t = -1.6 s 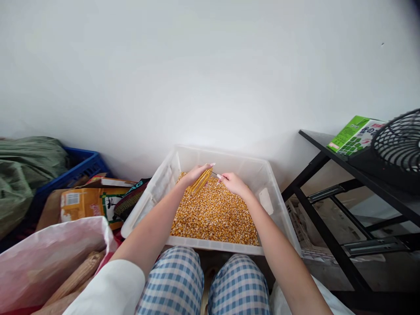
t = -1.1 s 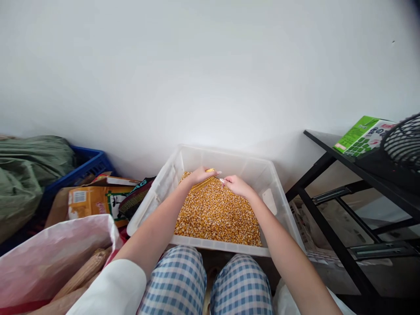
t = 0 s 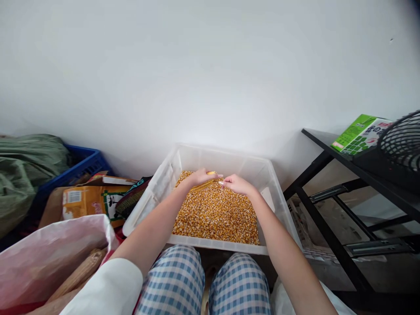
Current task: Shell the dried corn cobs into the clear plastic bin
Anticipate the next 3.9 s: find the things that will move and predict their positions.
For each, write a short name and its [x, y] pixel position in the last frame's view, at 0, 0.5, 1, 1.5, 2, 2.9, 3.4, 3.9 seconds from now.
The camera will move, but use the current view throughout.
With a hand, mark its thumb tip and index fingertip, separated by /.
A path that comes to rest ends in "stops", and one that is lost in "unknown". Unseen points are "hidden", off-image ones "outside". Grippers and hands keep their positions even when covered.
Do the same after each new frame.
green-handled metal shelling tool: [220, 180] [220, 177] [220, 175] [220, 173] [220, 172] [220, 171] [220, 172] hidden
right hand: [221, 183]/[222, 189] [219, 187]/[221, 193] [224, 178]/[224, 185] [223, 174]/[223, 181] [223, 173]/[223, 180] [223, 172]/[223, 180] [223, 172]/[222, 181] [223, 187]/[225, 192]

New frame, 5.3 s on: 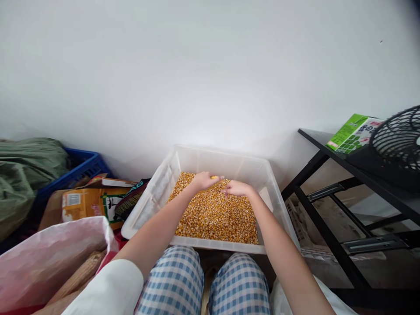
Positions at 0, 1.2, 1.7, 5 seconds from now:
yellow dried corn cob: [210, 181] [205, 181] [205, 185] [210, 170]
left hand: [220, 181]/[213, 184] [216, 170]/[214, 178] [219, 185]/[210, 188] [200, 153]/[211, 159]
right hand: [221, 192]/[225, 197] [223, 179]/[224, 185] [221, 189]/[223, 194] [235, 227]/[231, 207]

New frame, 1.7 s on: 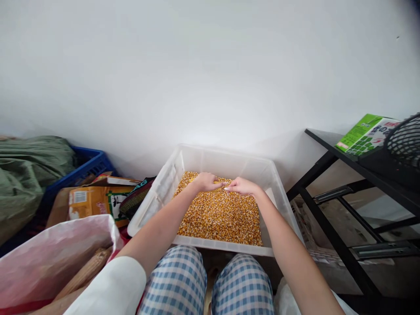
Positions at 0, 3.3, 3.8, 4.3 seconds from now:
yellow dried corn cob: [210, 185] [215, 170] [203, 168] [208, 171]
left hand: [224, 185]/[214, 188] [205, 153]/[216, 159] [194, 153]/[204, 157] [200, 155]/[212, 160]
right hand: [226, 189]/[228, 195] [242, 229]/[238, 209] [207, 170]/[210, 163] [213, 173]/[212, 169]

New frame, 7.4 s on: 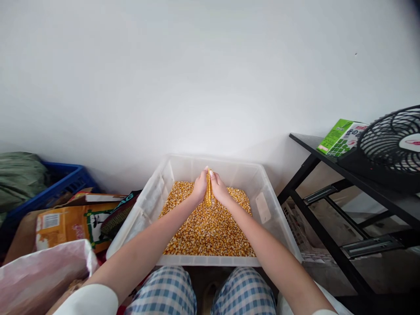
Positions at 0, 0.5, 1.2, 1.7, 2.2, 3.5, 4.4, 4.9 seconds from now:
left hand: [207, 169]/[214, 175] [202, 166]/[209, 173] [217, 176]/[215, 180] [217, 179]/[214, 183] [213, 175]/[211, 181] [214, 177]/[210, 184] [213, 176]/[210, 183] [202, 167]/[204, 176]
right hand: [212, 174]/[208, 172] [208, 177]/[205, 172] [218, 177]/[213, 177] [215, 183]/[215, 181] [214, 183]/[212, 180] [209, 185]/[210, 180] [209, 181]/[202, 184] [207, 181]/[203, 177]

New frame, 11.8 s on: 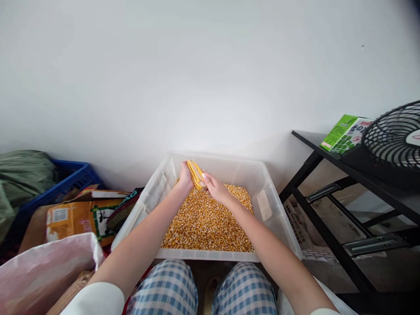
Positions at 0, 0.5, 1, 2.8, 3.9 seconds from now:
yellow dried corn cob: [196, 175] [200, 176] [199, 177] [226, 177] [233, 178]

